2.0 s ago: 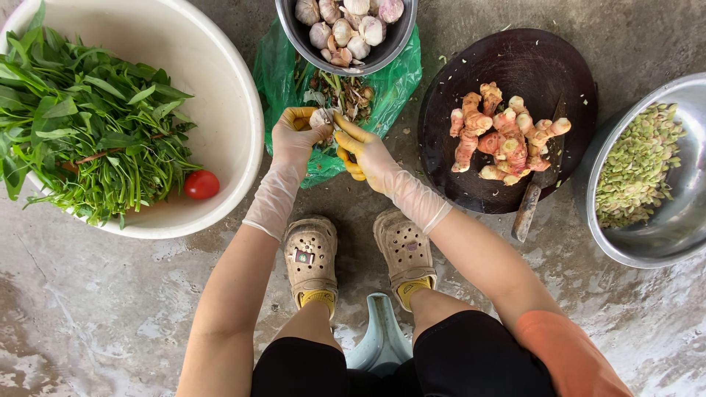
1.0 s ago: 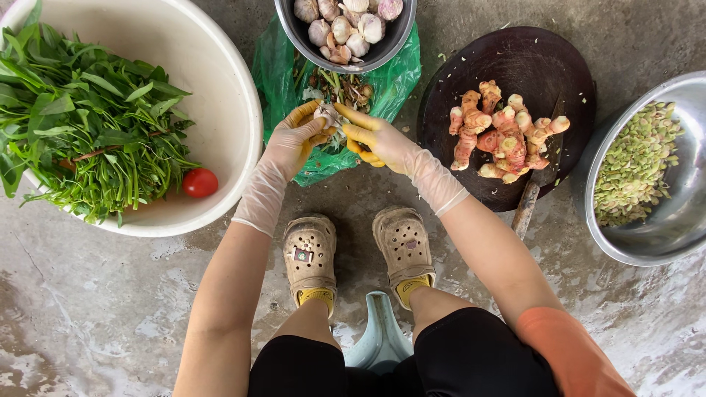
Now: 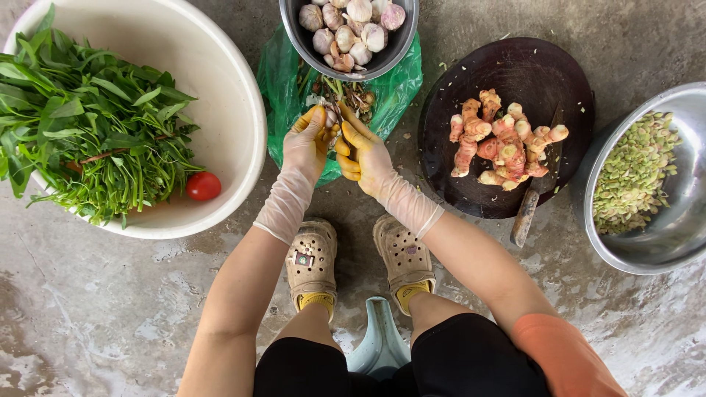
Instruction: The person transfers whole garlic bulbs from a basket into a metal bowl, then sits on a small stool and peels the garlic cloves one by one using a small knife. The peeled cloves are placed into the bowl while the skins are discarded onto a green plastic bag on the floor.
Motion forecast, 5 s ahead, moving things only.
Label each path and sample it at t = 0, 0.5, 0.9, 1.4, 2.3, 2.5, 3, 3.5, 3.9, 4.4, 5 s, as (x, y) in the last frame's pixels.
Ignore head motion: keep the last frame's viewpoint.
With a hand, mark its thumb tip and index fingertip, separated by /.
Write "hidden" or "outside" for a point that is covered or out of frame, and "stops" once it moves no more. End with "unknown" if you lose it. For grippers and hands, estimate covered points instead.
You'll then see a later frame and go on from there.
small paring knife: (336, 110) (333, 112) (357, 98) (372, 102) (368, 110) (355, 118) (332, 123) (347, 117) (351, 114) (337, 120) (336, 130)
garlic bulb: (330, 119) (329, 122) (327, 116) (335, 124) (337, 133) (330, 134) (316, 130) (317, 127) (314, 117) (318, 128) (318, 135)
left hand: (317, 110)/(324, 109) (320, 105)/(330, 114) (330, 111)/(333, 106) (331, 119)/(337, 114) (343, 127)/(339, 124) (337, 127)/(333, 123) (332, 128)/(325, 124) (334, 122)/(332, 116) (315, 114)/(318, 106) (326, 123)/(327, 117) (328, 129)/(328, 126)
right hand: (346, 125)/(338, 104) (346, 128)/(338, 108) (359, 115)/(349, 126) (356, 119)/(350, 121) (347, 132)/(350, 124) (346, 135)/(343, 129) (340, 140)/(335, 118) (353, 127)/(348, 115) (354, 128)/(351, 114) (341, 137)/(333, 111) (342, 147)/(334, 119)

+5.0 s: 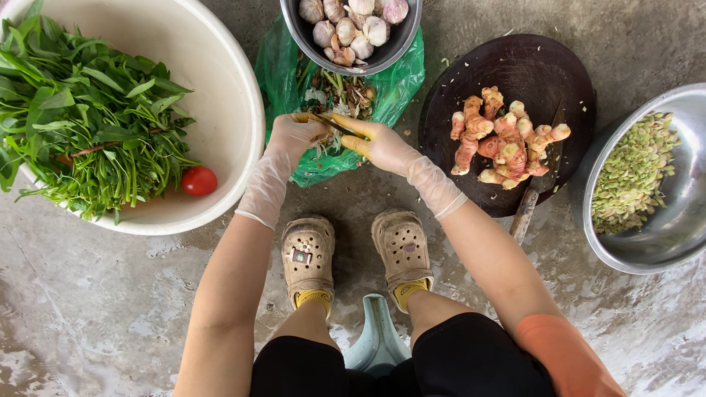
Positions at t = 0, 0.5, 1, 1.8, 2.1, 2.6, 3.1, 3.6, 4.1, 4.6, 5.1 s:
small paring knife: (335, 126) (333, 127) (343, 122) (352, 114) (332, 120) (353, 120) (354, 119) (355, 110) (341, 114) (368, 89) (376, 97)
garlic bulb: (317, 130) (315, 132) (320, 131) (313, 127) (311, 124) (316, 122) (320, 112) (338, 117) (330, 132) (348, 119) (337, 125)
left hand: (327, 124)/(327, 121) (325, 131)/(325, 128) (327, 119)/(329, 115) (329, 128)/(323, 121) (331, 128)/(325, 124) (328, 110)/(327, 106) (318, 104)/(323, 95) (341, 126)/(339, 108) (331, 112)/(340, 118) (340, 113)/(347, 105) (338, 115)/(338, 112)
right hand: (341, 143)/(333, 114) (343, 146)/(334, 121) (353, 134)/(341, 121) (354, 129)/(349, 114) (339, 136)/(332, 114) (359, 125)/(351, 124) (358, 125)/(350, 118) (343, 122)/(343, 102) (338, 121)/(343, 113) (356, 102)/(343, 109) (354, 110)/(351, 123)

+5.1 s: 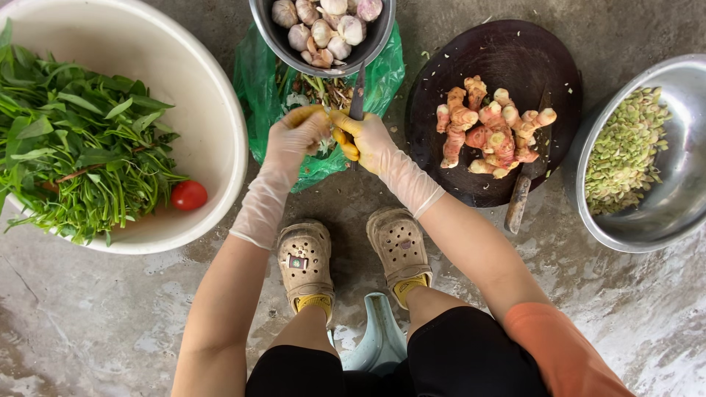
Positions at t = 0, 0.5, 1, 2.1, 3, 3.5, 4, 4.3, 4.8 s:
small paring knife: (357, 97) (337, 111) (330, 108) (329, 118) (322, 115) (331, 110) (331, 107) (346, 101) (347, 106)
garlic bulb: (321, 128) (311, 134) (305, 132) (313, 126) (311, 131) (317, 123) (320, 119) (315, 124) (309, 97)
left hand: (320, 118)/(321, 114) (309, 116)/(311, 115) (316, 127)/(309, 124) (317, 114)/(317, 111) (310, 115)/(315, 113) (319, 116)/(319, 110) (319, 112)/(322, 107) (318, 108)/(322, 109) (301, 68)/(313, 74)
right hand: (336, 112)/(335, 125) (326, 132)/(326, 120) (334, 123)/(328, 105) (339, 120)/(328, 109) (328, 125)/(321, 110) (340, 119)/(328, 108) (342, 118)/(330, 106) (357, 109)/(346, 97) (350, 128)/(350, 111)

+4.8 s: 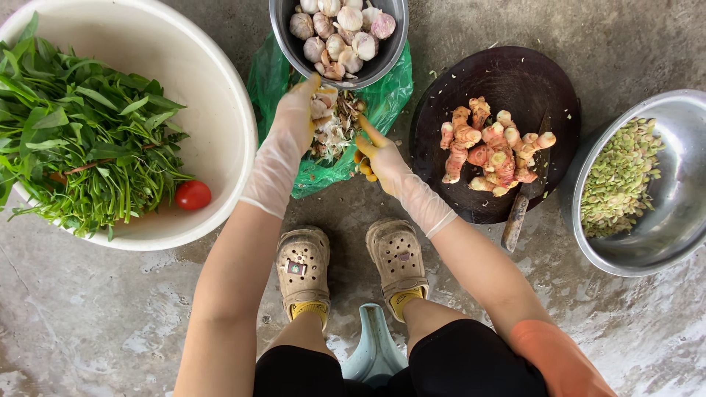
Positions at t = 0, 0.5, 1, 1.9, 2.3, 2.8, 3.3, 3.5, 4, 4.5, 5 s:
small paring knife: (355, 117) (354, 117) (361, 109) (344, 131) (375, 102) (377, 82) (359, 101) (345, 111) (359, 109) (361, 103) (338, 122)
garlic bulb: (320, 106) (331, 134) (338, 137) (325, 143) (315, 148) (320, 136) (313, 141) (313, 145) (309, 142) (311, 137) (316, 143)
left hand: (315, 78)/(325, 84) (337, 123)/(336, 119) (339, 127)/(340, 123) (324, 131)/(328, 134) (323, 141)/(322, 146) (332, 123)/(332, 127) (313, 128)/(320, 131) (313, 131)/(321, 134) (310, 140)/(314, 130) (307, 122)/(316, 121) (333, 148)/(321, 128)
right hand: (358, 139)/(358, 122) (344, 130)/(340, 127) (348, 124)/(345, 136) (337, 145)/(332, 129) (358, 125)/(357, 125) (355, 104)/(357, 107) (348, 103)/(351, 100) (346, 119)/(348, 110) (348, 112)/(358, 112) (362, 122)/(365, 129) (321, 135)/(320, 128)

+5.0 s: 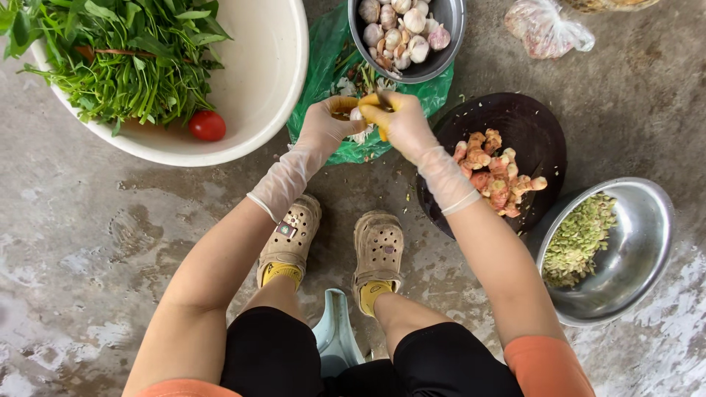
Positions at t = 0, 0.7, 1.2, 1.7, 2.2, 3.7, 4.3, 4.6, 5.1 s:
small paring knife: (383, 101) (411, 100) (407, 97) (387, 114) (432, 59) (366, 106) (367, 110) stops
left hand: (365, 125)/(358, 104) (354, 101)/(361, 91) (350, 110)/(352, 101) (348, 103)/(352, 112) (349, 106)/(360, 105) (353, 100)/(356, 106) (357, 105)/(353, 113) (357, 109)/(359, 113) (353, 108)/(360, 106)
right hand: (365, 106)/(363, 102) (384, 110)/(378, 114) (383, 113)/(379, 113) (370, 127)/(372, 120) (407, 68)/(409, 56) (374, 115)/(362, 110) (371, 116)/(364, 120) (381, 115)/(376, 124) (383, 117)/(374, 121)

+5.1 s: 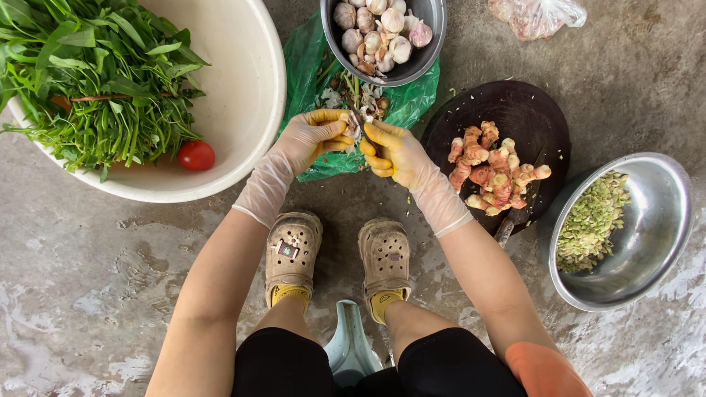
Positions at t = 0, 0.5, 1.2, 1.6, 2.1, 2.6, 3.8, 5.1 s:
small paring knife: (360, 121) (376, 115) (350, 118) (347, 117) (375, 115) (371, 111) (398, 83) (353, 121)
right hand: (372, 128)/(363, 132) (380, 120)/(374, 127) (352, 135)/(349, 109) (353, 130)/(351, 111) (376, 123)/(372, 112) (359, 127)/(357, 132) (375, 95)/(371, 102) (362, 128)/(349, 120)

